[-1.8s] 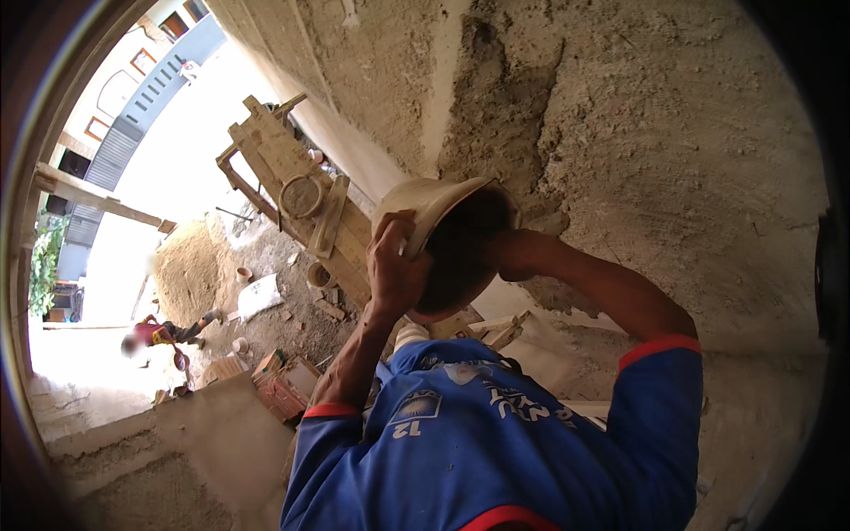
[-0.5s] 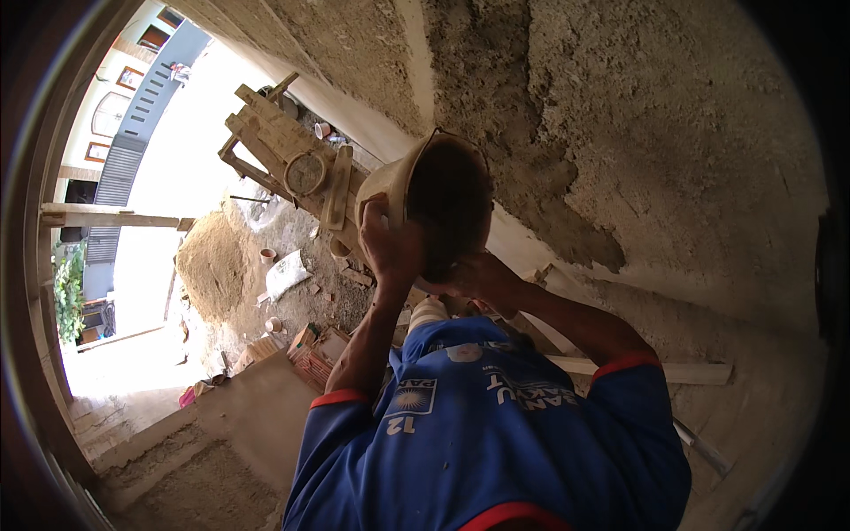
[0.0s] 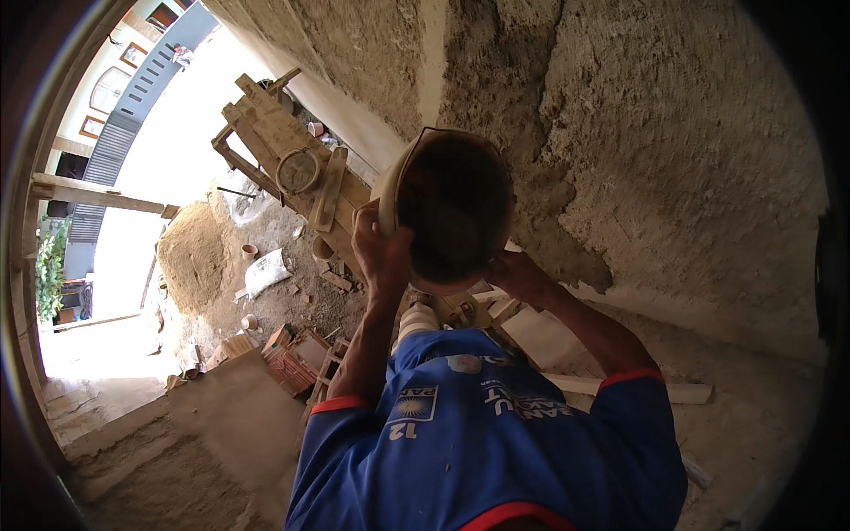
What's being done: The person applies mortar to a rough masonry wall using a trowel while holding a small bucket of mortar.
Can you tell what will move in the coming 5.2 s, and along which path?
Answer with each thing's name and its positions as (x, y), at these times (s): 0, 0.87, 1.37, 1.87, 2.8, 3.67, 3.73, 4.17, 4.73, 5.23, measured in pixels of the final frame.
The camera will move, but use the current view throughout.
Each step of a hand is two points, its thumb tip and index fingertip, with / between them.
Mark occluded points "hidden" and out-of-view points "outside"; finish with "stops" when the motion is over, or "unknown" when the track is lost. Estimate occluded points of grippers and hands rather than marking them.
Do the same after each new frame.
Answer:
mortar-stained bucket with reddish bottom: (445, 210) (348, 298) (361, 287) (389, 265) (381, 275) (357, 307) (360, 297) (414, 216) (439, 139) (451, 131)
steel trowel with wooden handle: hidden (514, 237) (569, 231) (550, 220) (585, 174) (610, 151) (597, 187) (488, 259) hidden hidden
left hand: (403, 231)/(388, 210) (326, 324)/(317, 318) (340, 317)/(330, 312) (356, 296)/(346, 286) (350, 305)/(340, 294) (333, 336)/(322, 329) (336, 327)/(324, 318) (365, 256)/(353, 241) (381, 134)/(383, 108) (405, 112)/(411, 87)
right hand: (486, 276)/(482, 253) (543, 238)/(546, 227) (590, 249)/(589, 235) (556, 240)/(559, 226) (590, 198)/(597, 188) (616, 169)/(610, 159) (602, 197)/(599, 189) (512, 297)/(496, 273) (465, 189)/(458, 171) (493, 192)/(488, 173)

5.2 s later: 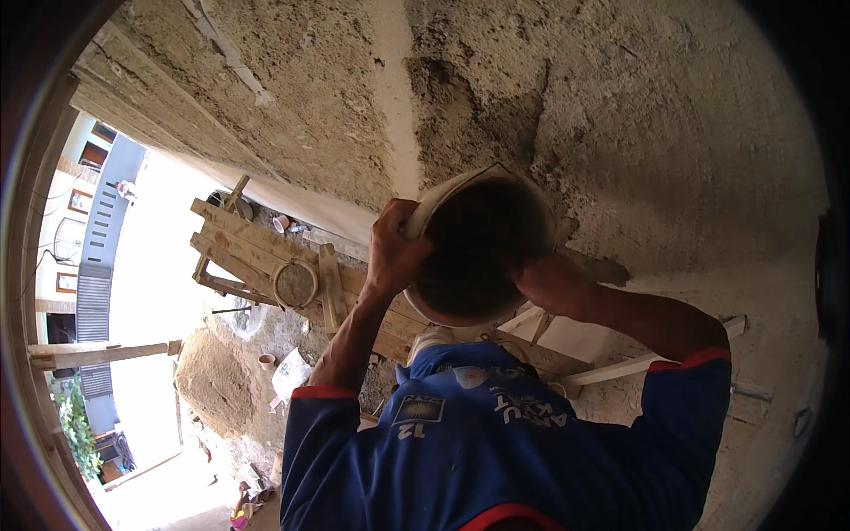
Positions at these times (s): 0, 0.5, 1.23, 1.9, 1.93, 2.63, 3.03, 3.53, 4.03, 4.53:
mortar-stained bucket with reddish bottom: (478, 246) (509, 262) (503, 272) (510, 267) (512, 270) (557, 308) (554, 308) (523, 287) (458, 265) (371, 220)
steel trowel with wooden handle: hidden hidden hidden hidden hidden (512, 326) (501, 313) (500, 314) (485, 353) (530, 411)
left hand: (426, 241)/(419, 210) (456, 261)/(445, 232) (461, 261)/(467, 230) (469, 237)/(483, 221) (473, 240)/(487, 225) (537, 285)/(554, 277) (541, 288)/(554, 279) (495, 249)/(503, 237) (441, 233)/(444, 224) (349, 197)/(350, 187)
right hand: (529, 280)/(516, 262) (547, 313)/(548, 307) (512, 316)/(513, 305) (496, 335)/(516, 314) (502, 334)/(522, 315) (505, 355)/(512, 338) (483, 339)/(489, 316) (457, 337)/(477, 325) (453, 355)/(475, 351) (518, 371)/(521, 377)

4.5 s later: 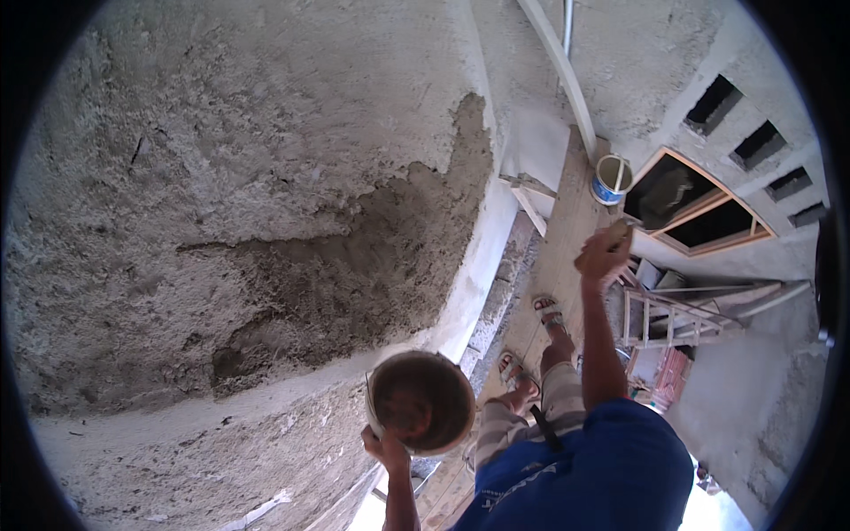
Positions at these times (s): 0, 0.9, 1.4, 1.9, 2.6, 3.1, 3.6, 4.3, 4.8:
mortar-stained bucket with reddish bottom: (420, 402) (455, 357) (439, 417) (441, 402) (448, 399) (458, 360) (481, 306) (474, 293) (488, 288)
steel trowel with wooden handle: (641, 212) (524, 249) (449, 224) (428, 251) (639, 228) (538, 280) (512, 257) (520, 346) (553, 326)
left hand: (392, 426)/(381, 423) (421, 397)/(409, 387) (413, 452)/(402, 448) (411, 436)/(401, 430) (417, 427)/(405, 419) (426, 392)/(415, 381) (454, 330)/(437, 313) (424, 305)/(404, 285) (458, 299)/(437, 280)
right hand: (595, 231)/(602, 225) (511, 266)/(515, 265) (432, 240)/(436, 238) (414, 276)/(417, 270) (583, 213)/(597, 209) (534, 320)/(533, 305) (548, 299)/(542, 280) (567, 358)/(549, 362) (563, 324)/(559, 335)

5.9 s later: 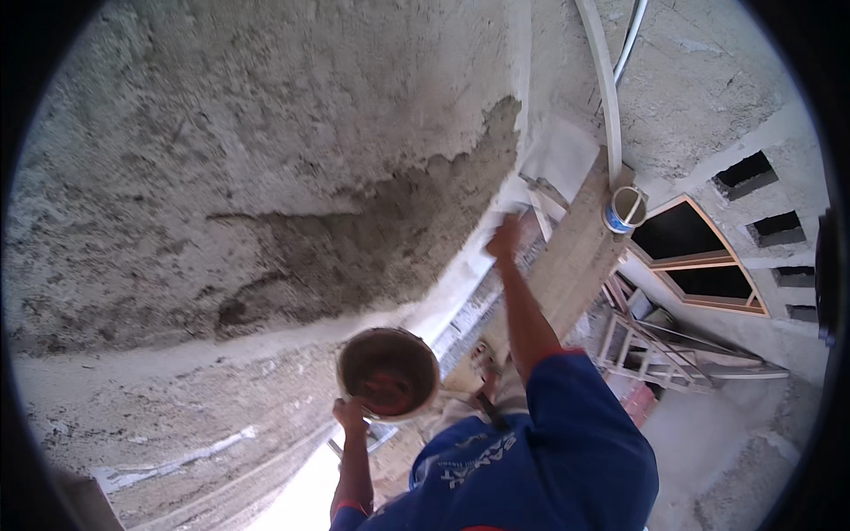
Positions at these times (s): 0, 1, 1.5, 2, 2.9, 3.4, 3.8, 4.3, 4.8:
mortar-stained bucket with reddish bottom: (388, 374) (497, 473) (562, 436) (563, 454) hidden hidden hidden hidden hidden
steel trowel with wooden handle: (502, 219) (497, 235) (460, 307) (416, 339) (493, 263) (514, 282) (531, 301) (535, 309) (541, 309)
pale bucket full of mortar: (442, 435) (442, 435) (442, 435) (442, 435) (442, 435) (442, 435) (442, 435) (438, 436) (440, 403)
left hand: (358, 395)/(353, 396) (511, 476)/(522, 479) (577, 438)/(587, 431) (576, 450)/(588, 436) (553, 412)/(553, 414) (474, 438)/(476, 442) (443, 446)/(441, 455) (442, 440)/(446, 439) (437, 408)/(441, 409)
right hand: (505, 216)/(520, 209) (508, 251)/(511, 246) (476, 310)/(473, 303) (433, 336)/(427, 330) (508, 268)/(507, 264) (529, 293)/(528, 284) (536, 311)/(537, 301) (545, 328)/(547, 314) (551, 336)/(552, 315)

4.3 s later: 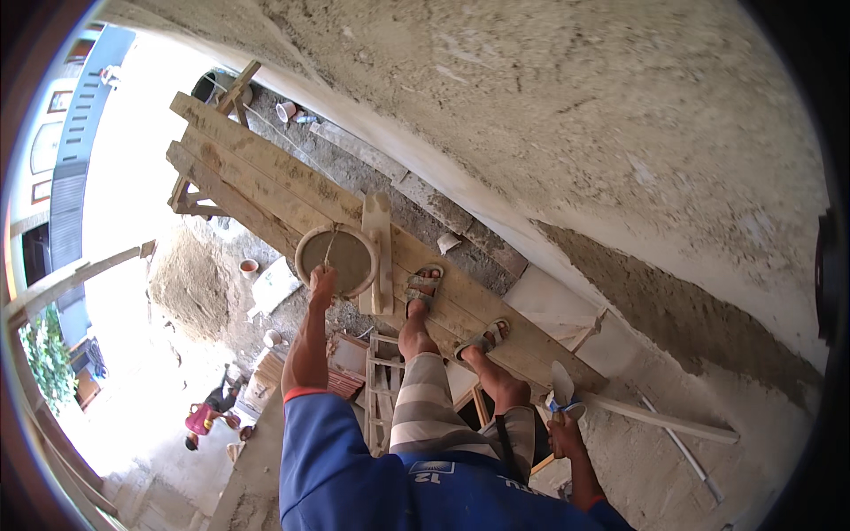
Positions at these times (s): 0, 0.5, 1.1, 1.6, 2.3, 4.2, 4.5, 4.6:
steel trowel with wooden handle: (560, 406) (557, 408) (477, 464) (444, 467) (507, 417) (707, 352) (657, 364) (554, 372)
pale bucket full of mortar: (335, 262) (411, 278) (524, 332) (545, 379) stops
left hand: (333, 271)/(333, 273) (406, 279)/(403, 282) (524, 347)/(523, 342) (541, 391)/(541, 387) (529, 337)/(541, 315) (442, 259)/(443, 237) (437, 257)/(436, 237) (443, 262)/(441, 241)
right hand: (548, 423)/(552, 414) (538, 428)/(547, 415) (468, 464)/(466, 462) (438, 469)/(434, 466) (505, 415)/(499, 417) (691, 348)/(693, 357) (649, 361)/(653, 360) (546, 365)/(544, 362)

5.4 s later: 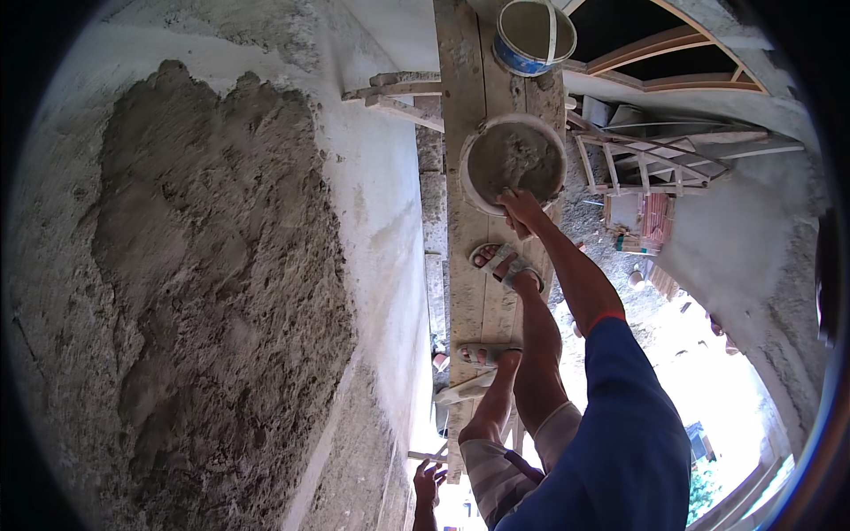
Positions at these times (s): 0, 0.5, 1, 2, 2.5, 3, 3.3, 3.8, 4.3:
steel trowel with wooden handle: (517, 179) (527, 200) (551, 220) (245, 155) (210, 194) (206, 343) (377, 39) (108, 315) (224, 95)
left hand: (433, 468)/(428, 460) (423, 452)/(419, 444) (414, 455)/(411, 444) (412, 484)/(404, 473) (422, 487)/(414, 474) (410, 483)/(401, 471) (410, 478)/(403, 466) (435, 462)/(428, 452) (423, 463)/(416, 451)
right hand: (501, 200)/(503, 205) (520, 215)/(522, 218) (543, 256)/(538, 237) (230, 209)/(246, 172) (214, 256)/(221, 218) (230, 379)/(220, 353) (317, 181)/(313, 108) (150, 324)/(127, 308) (217, 139)/(229, 121)

